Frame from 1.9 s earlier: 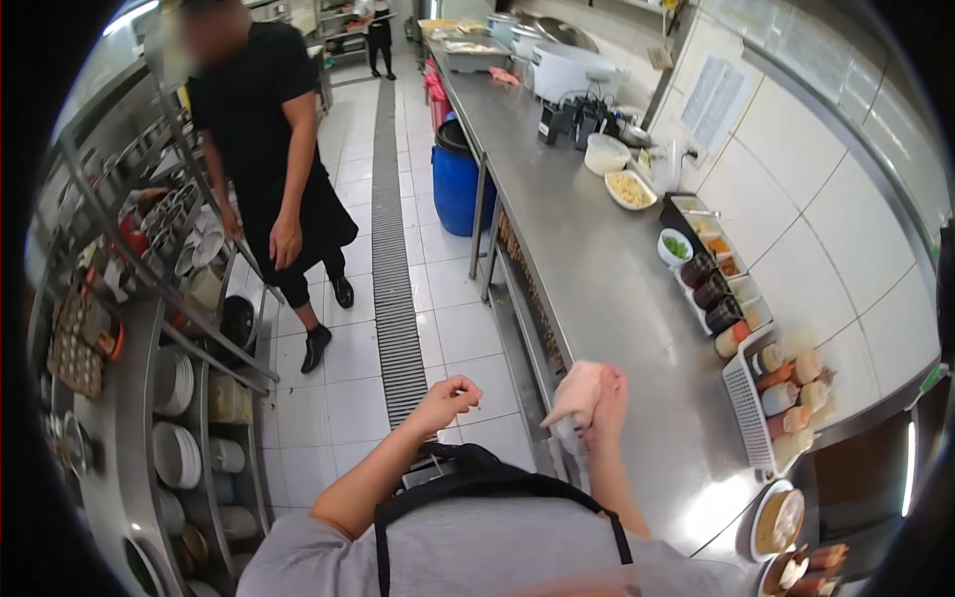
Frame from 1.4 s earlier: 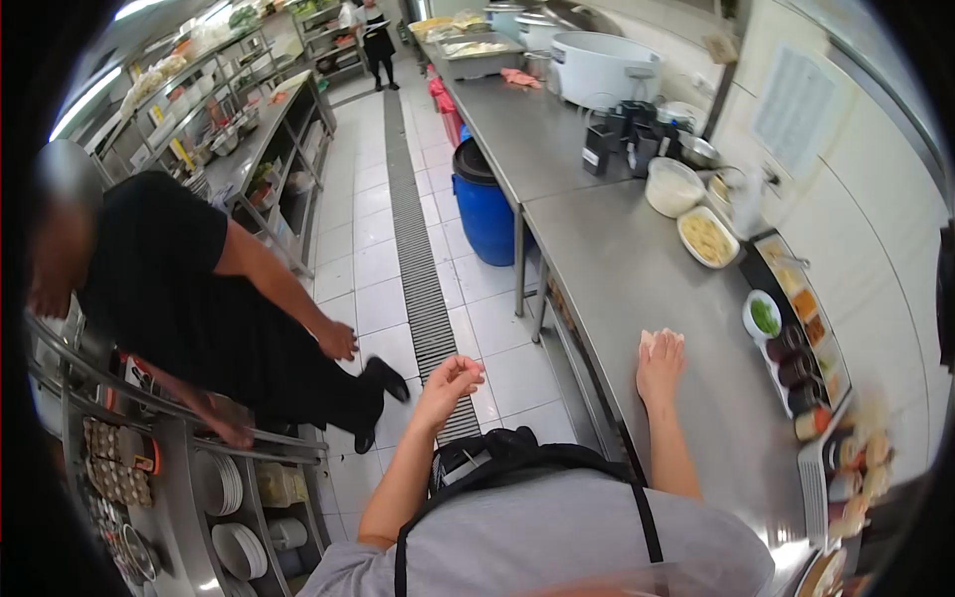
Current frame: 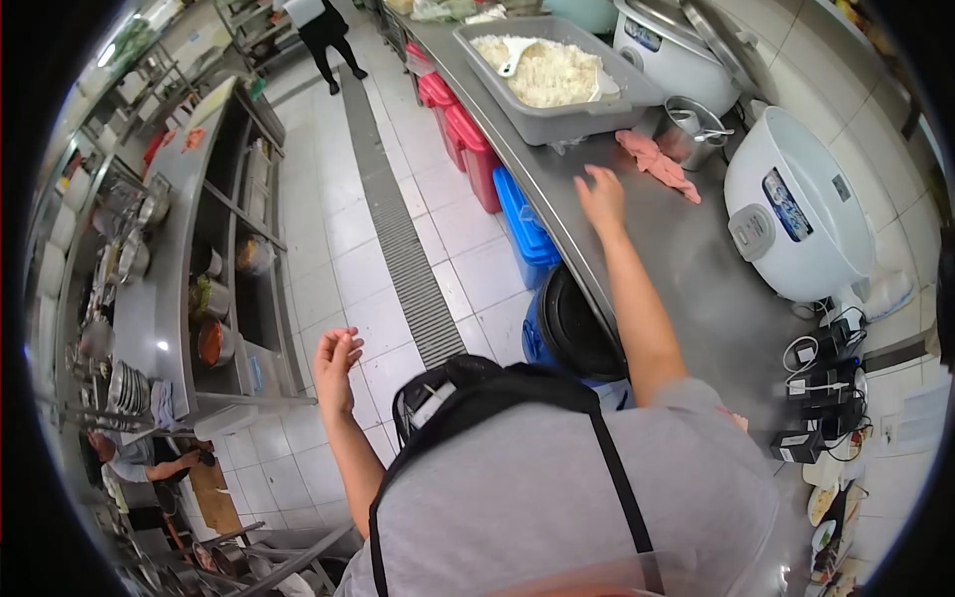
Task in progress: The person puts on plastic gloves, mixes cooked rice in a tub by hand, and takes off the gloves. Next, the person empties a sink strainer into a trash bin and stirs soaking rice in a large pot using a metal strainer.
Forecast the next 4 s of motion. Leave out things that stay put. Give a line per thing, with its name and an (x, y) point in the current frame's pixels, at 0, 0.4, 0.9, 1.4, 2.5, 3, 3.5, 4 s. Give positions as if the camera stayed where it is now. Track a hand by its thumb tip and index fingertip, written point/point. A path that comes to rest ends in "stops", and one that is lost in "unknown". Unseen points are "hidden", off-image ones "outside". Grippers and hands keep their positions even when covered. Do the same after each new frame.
long white plastic spoon: (598, 81) (577, 77) (610, 75) (700, 116) stops
white rice paddle: (515, 54) (515, 54) (515, 54) (515, 54) (674, 58) (730, 131) (718, 127) (718, 127)
left hand: (344, 331)/(347, 332) (333, 191)/(335, 194) (416, 93)/(418, 95) (445, 50)/(446, 53) (490, 23)/(489, 23) (491, 25)/(489, 27) (489, 26)/(488, 28) (526, 109)/(539, 96)
right hand: (578, 175)/(587, 165) (586, 64)/(587, 58) (608, 82)/(617, 79) (717, 103)/(716, 106) (682, 58)/(688, 59) (707, 109)/(712, 113) (636, 160)/(643, 158) (553, 151)/(554, 157)

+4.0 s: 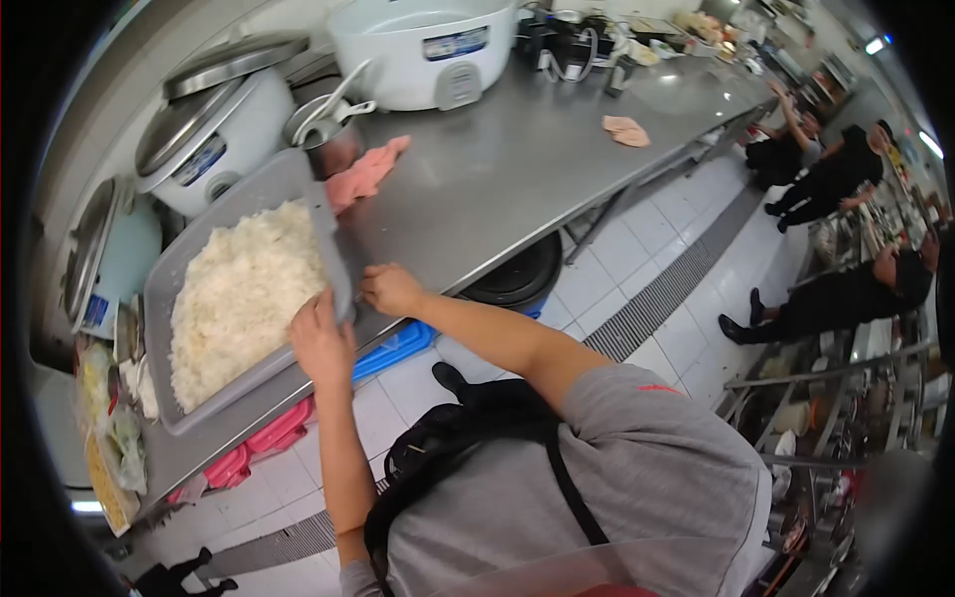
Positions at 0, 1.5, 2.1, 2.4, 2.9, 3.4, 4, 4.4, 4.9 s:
clear plastic glove: hidden (517, 128) (502, 144) (473, 150) (280, 345) (272, 554) (267, 539) (306, 570) (294, 573)
left hand: (341, 313)/(331, 289) (513, 120)/(492, 113) (475, 140)/(478, 148) (435, 156)/(442, 162) (276, 431)/(274, 417) (276, 566)/(278, 552) (256, 572)/(250, 558) (259, 576)/(265, 567) (272, 573)/(266, 570)
right hand: (366, 291)/(371, 291) (545, 114)/(543, 119) (502, 146)/(506, 148) (463, 174)/(463, 166) (309, 298)/(308, 305) (259, 518)/(266, 521) (254, 480)/(266, 488) (281, 571)/(268, 561) (306, 572)/(305, 566)

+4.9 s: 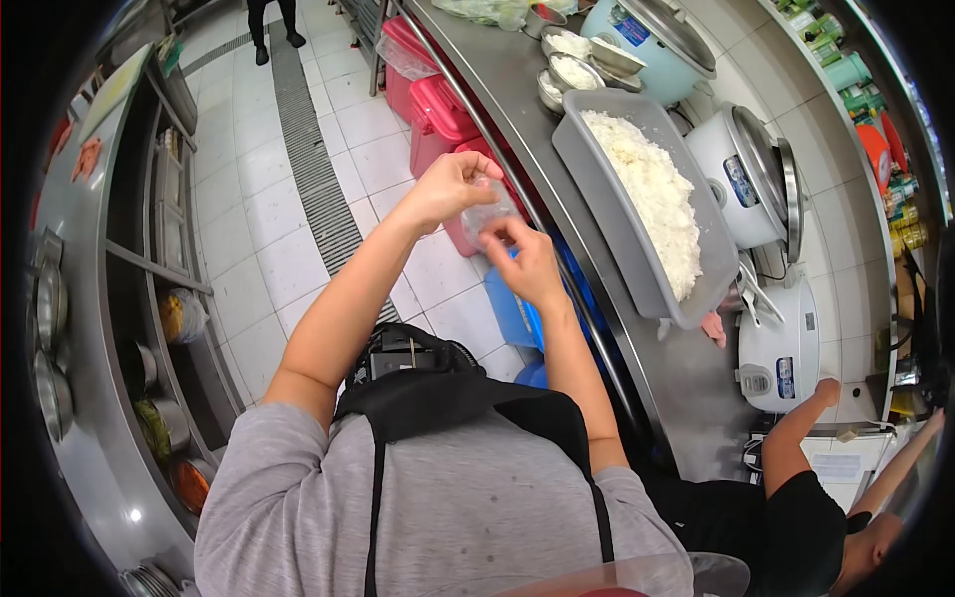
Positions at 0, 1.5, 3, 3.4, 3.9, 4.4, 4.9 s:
clear plastic glove: (486, 213) (579, 211) (660, 366) (626, 359) (598, 305) (586, 286) (527, 287)
clear plastic glove: (664, 328) (664, 328) (651, 341) (598, 298) (507, 197) (490, 177) (499, 166)
left hand: (494, 184)/(500, 178) (571, 284)/(563, 277) (587, 321)/(590, 314) (622, 277)/(621, 270) (449, 139)/(451, 143) (436, 147)/(454, 145) (482, 163)/(493, 127)
right hand: (489, 231)/(490, 231) (662, 203)/(634, 141) (666, 334)/(667, 333) (623, 305)/(623, 307) (601, 248)/(599, 250) (587, 234)/(606, 223) (499, 226)/(501, 215)

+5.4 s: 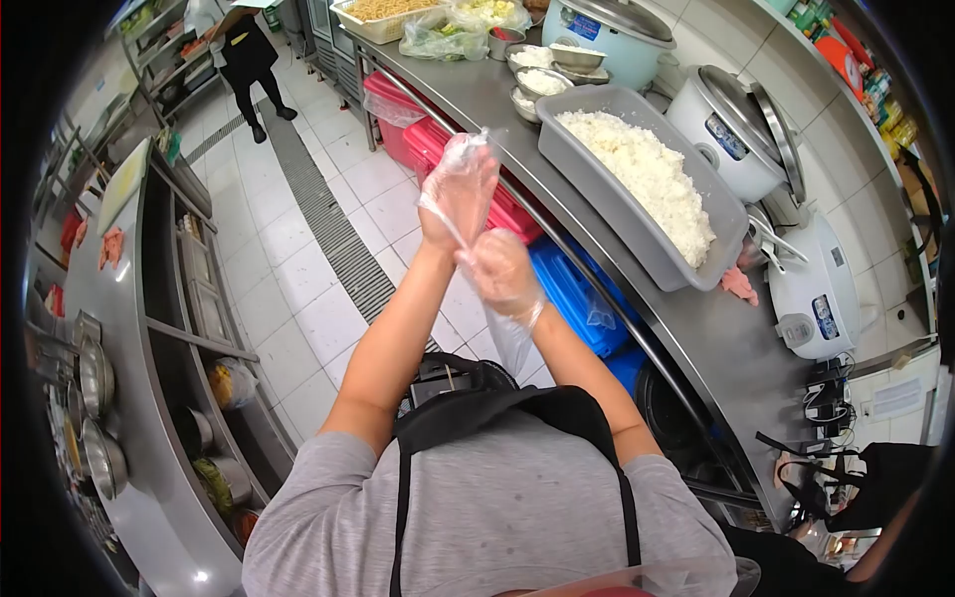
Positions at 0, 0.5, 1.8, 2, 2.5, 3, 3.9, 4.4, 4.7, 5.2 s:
clear plastic glove: (504, 284) (502, 299) (562, 225) (574, 212) (577, 222) (506, 266) (485, 278) (467, 295) (462, 312) (534, 174)
clear plastic glove: (461, 188) (464, 188) (490, 217) (484, 192) (439, 155) (505, 190) (396, 166) (417, 190) (399, 175) (446, 199)
left hand: (429, 162)/(465, 148) (414, 147)/(467, 124) (428, 248)/(443, 229) (430, 227)/(453, 232) (465, 198)/(460, 207) (464, 189)/(478, 184) (381, 129)/(410, 101) (363, 132)/(438, 112) (331, 128)/(439, 99) (372, 145)/(471, 144)
right hand: (458, 254)/(474, 260) (459, 274)/(468, 277) (554, 166)/(549, 166) (558, 158)/(547, 157) (534, 183)/(563, 155) (469, 239)/(458, 231) (442, 256)/(432, 252) (430, 286)/(417, 280) (425, 308)/(423, 293) (497, 124)/(491, 117)

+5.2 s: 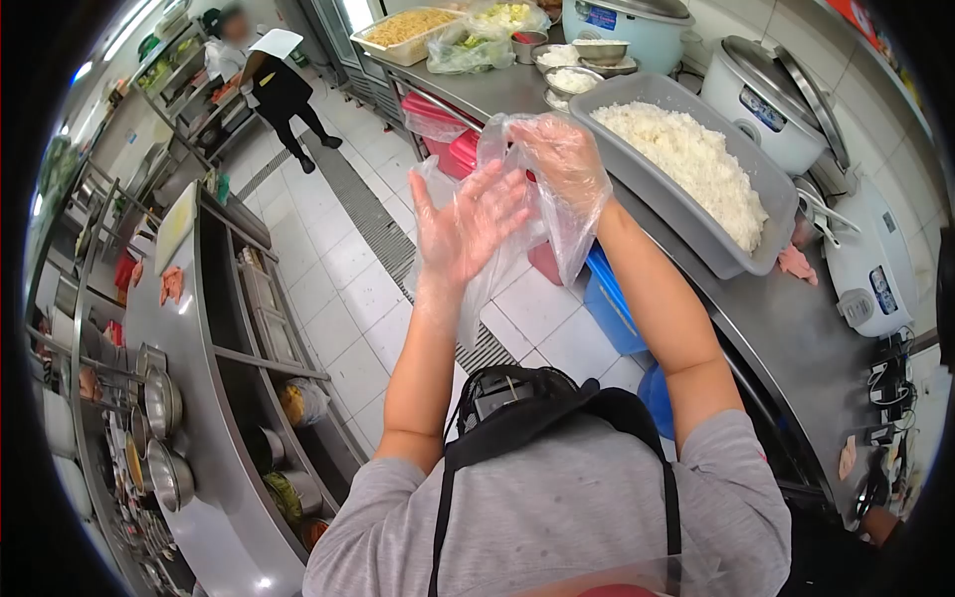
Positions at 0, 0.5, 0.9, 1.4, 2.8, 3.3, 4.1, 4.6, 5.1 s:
clear plastic glove: (569, 179) (593, 165) (539, 270) (516, 304) (486, 289) (549, 208) (647, 155) (728, 109) (744, 94)
clear plastic glove: (469, 224) (477, 219) (459, 211) (467, 218) (382, 204) (412, 189) (567, 120) (670, 125) (670, 77)
left hand: (408, 173)/(503, 158) (409, 171)/(496, 150) (395, 173)/(465, 141) (388, 195)/(473, 147) (323, 210)/(354, 124) (316, 197)/(396, 94) (581, 85)/(584, 87) (710, 123)/(707, 136) (700, 69)/(703, 74)
right hand: (524, 135)/(517, 129) (551, 114)/(548, 104) (508, 257)/(492, 222) (469, 305)/(444, 294) (447, 279)/(447, 279) (519, 168)/(510, 148) (624, 124)/(607, 87) (771, 99)/(742, 68) (791, 90)/(761, 60)

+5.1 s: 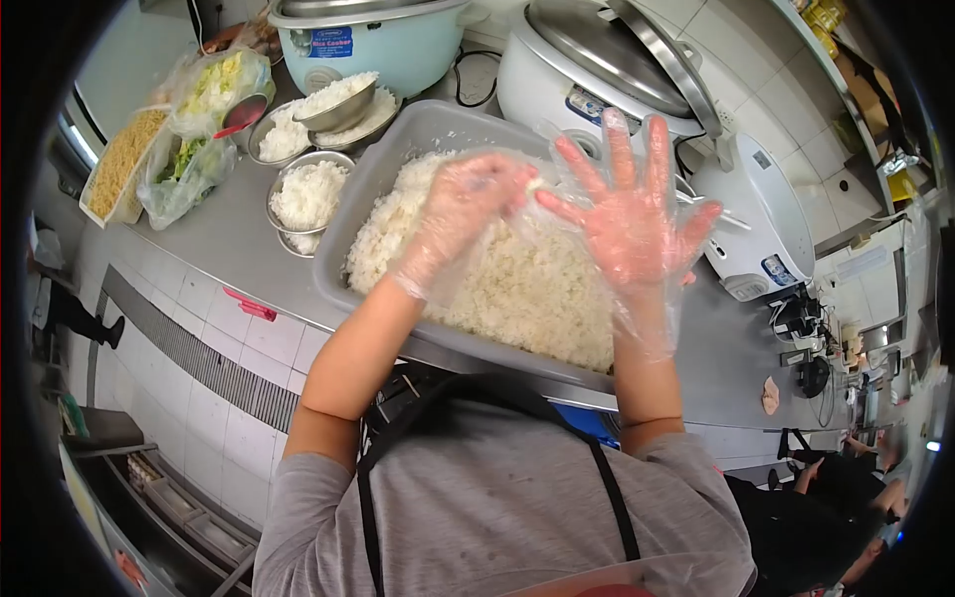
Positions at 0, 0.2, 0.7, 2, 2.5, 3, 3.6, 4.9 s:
clear plastic glove: (631, 224) (645, 216) (610, 185) (576, 136) (557, 99) (537, 195) (577, 209) (570, 237)
clear plastic glove: (463, 212) (444, 220) (468, 234) (487, 207) (454, 232) (422, 211) (459, 200) (453, 226)
left hand: (526, 174)/(530, 172) (522, 185)/(523, 184) (508, 183)/(514, 187) (587, 175)/(557, 111) (506, 214)/(501, 185) (468, 208)/(451, 176) (485, 165)/(516, 149) (507, 204)/(503, 187)

